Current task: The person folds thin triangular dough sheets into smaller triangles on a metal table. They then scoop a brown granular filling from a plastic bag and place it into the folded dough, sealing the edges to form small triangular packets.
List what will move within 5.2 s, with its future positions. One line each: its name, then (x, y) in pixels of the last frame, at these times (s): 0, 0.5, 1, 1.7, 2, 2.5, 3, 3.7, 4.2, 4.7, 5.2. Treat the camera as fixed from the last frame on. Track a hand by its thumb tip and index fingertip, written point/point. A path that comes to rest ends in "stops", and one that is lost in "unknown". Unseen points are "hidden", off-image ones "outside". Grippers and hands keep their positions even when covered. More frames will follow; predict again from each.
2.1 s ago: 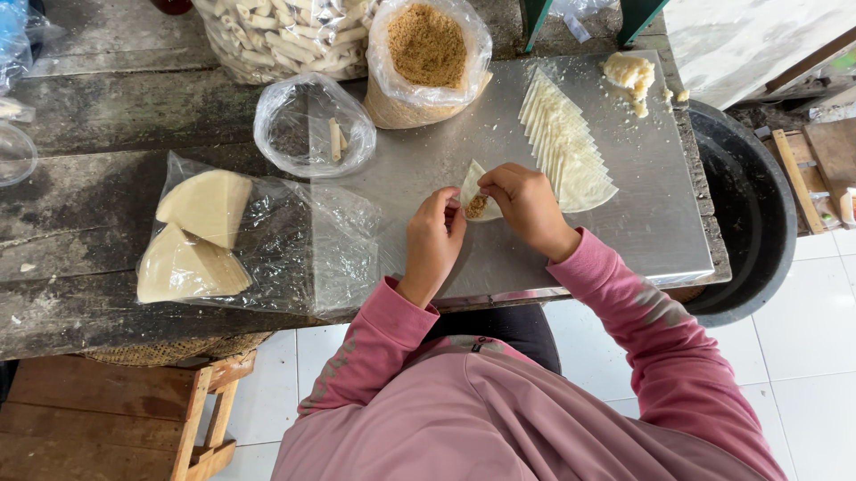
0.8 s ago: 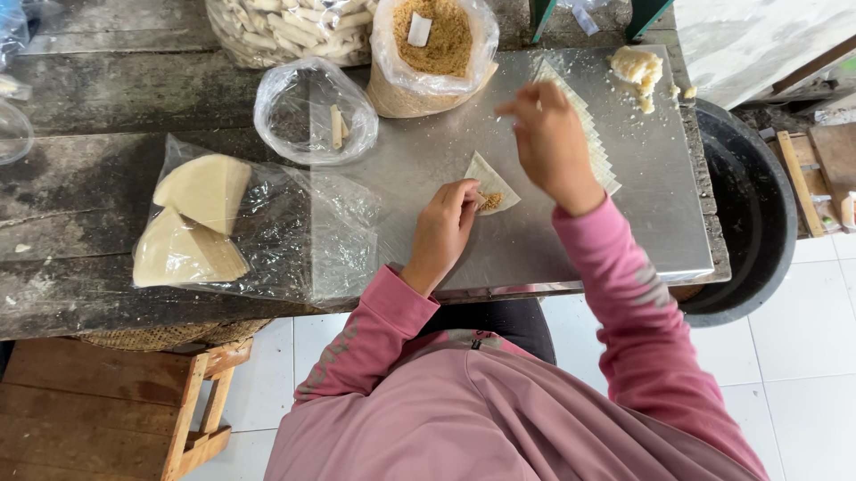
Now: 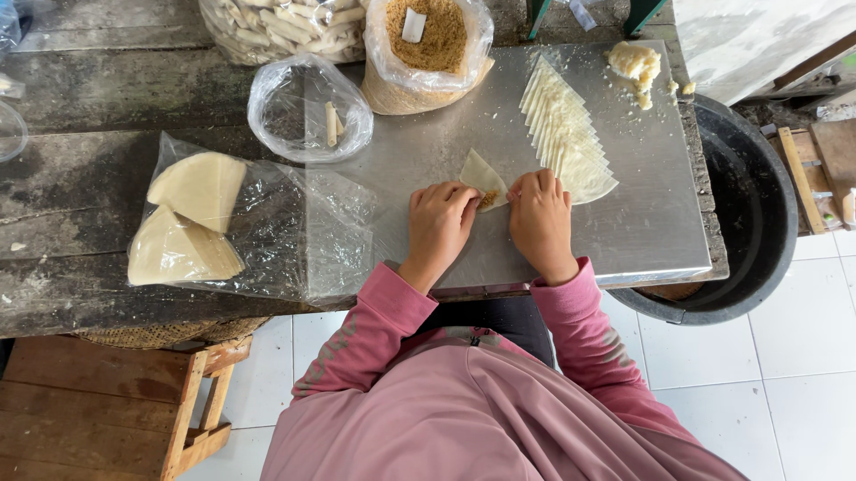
thin triangular dough sheet: (483, 183) (477, 174) (477, 174) (475, 172) (474, 169) (473, 164) (473, 175) (475, 169) (470, 147) (402, 136) (319, 122)
left hand: (476, 201)/(475, 198) (475, 208)/(475, 202) (475, 196)/(472, 196) (479, 196)/(471, 195) (479, 181)/(469, 177) (470, 183)/(470, 182) (476, 179)/(467, 177) (476, 175)/(468, 170) (465, 127)/(454, 127) (349, 115)/(338, 124) (460, 161)/(465, 157)
right hand: (514, 193)/(517, 191) (493, 202)/(487, 186) (487, 210)/(482, 193) (493, 197)/(490, 187) (483, 181)/(485, 176) (487, 181)/(485, 176) (487, 183)/(487, 173) (483, 174)/(485, 163) (472, 115)/(490, 113) (578, 164)/(578, 156) (581, 208)/(578, 190)

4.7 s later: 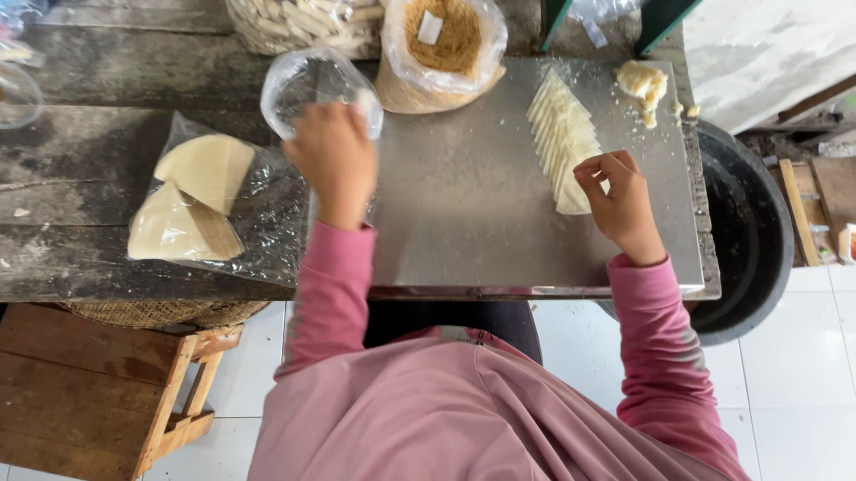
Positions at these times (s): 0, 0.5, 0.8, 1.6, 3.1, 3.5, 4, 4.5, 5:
thin triangular dough sheet: (409, 137) (329, 118) stops
thin triangular dough sheet: (572, 191) (581, 185) (585, 181) (583, 151) (468, 203) (471, 205) (471, 206) (473, 208) (464, 206)
small white plastic scoop: (429, 28) (429, 28) (429, 28) (429, 28) (421, 18) (416, 23) (422, 35) (485, 160) (467, 211)
left hand: (358, 113)/(347, 122) (464, 165)/(469, 160) (559, 196)/(561, 193) (511, 169)/(514, 172) (447, 204)/(444, 199) (445, 205)/(444, 195) (444, 209)/(440, 193) (453, 221)/(445, 200) (450, 220)/(442, 199)
right hand: (579, 174)/(580, 167) (580, 218)/(578, 200) (585, 203)/(584, 196) (558, 137)/(556, 136) (427, 16)/outside (419, 23)/(427, 7) (427, 20)/(429, 14) (493, 146)/(493, 144) (476, 206)/(473, 198)

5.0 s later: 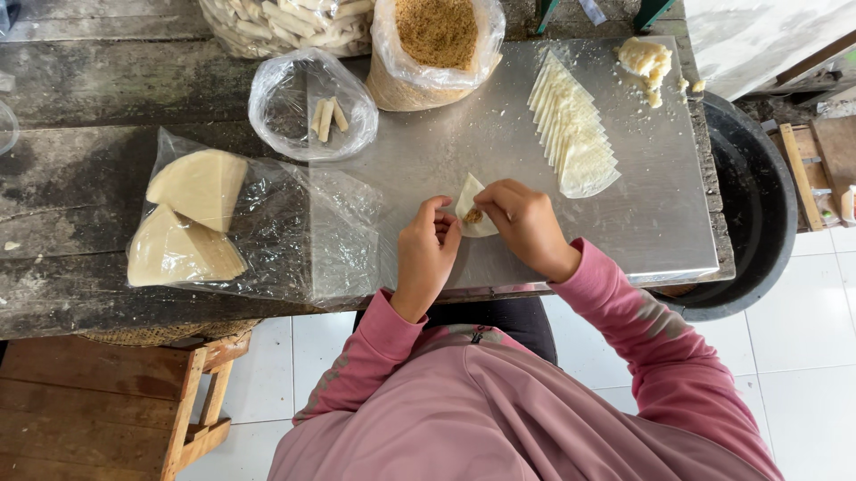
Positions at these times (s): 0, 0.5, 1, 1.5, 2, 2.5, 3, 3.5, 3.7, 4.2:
small white plastic scoop: (475, 212) (452, 132) (426, 37) stops
left hand: (458, 222)/(449, 201) (459, 223)/(450, 202) (474, 225)/(461, 197) (474, 224)/(470, 208) (474, 233)/(476, 225) (472, 223)/(471, 220) (474, 215)/(467, 213) (481, 206)/(466, 202) (474, 204)/(466, 203) (473, 194)/(463, 192)
right hand: (485, 207)/(481, 199) (517, 210)/(507, 204) (437, 9)/outside (509, 218)/(521, 204) (491, 228)/(491, 215) (487, 234)/(482, 217) (487, 218)/(489, 210) (486, 206)/(490, 200) (483, 205)/(485, 198) (483, 202)/(487, 194)

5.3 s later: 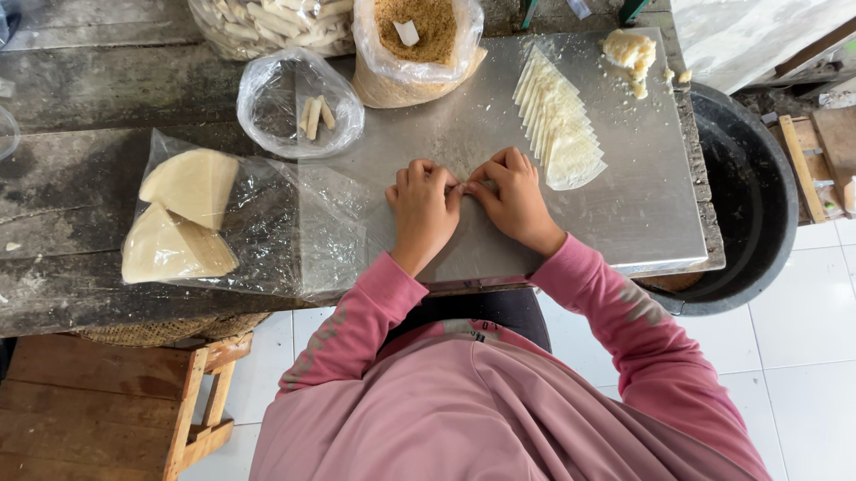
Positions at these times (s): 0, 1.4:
thin triangular dough sheet: (463, 187) (315, 115)
left hand: (459, 192)/(452, 188) (496, 172)/(517, 164)
right hand: (472, 188)/(475, 182) (559, 196)/(560, 179)

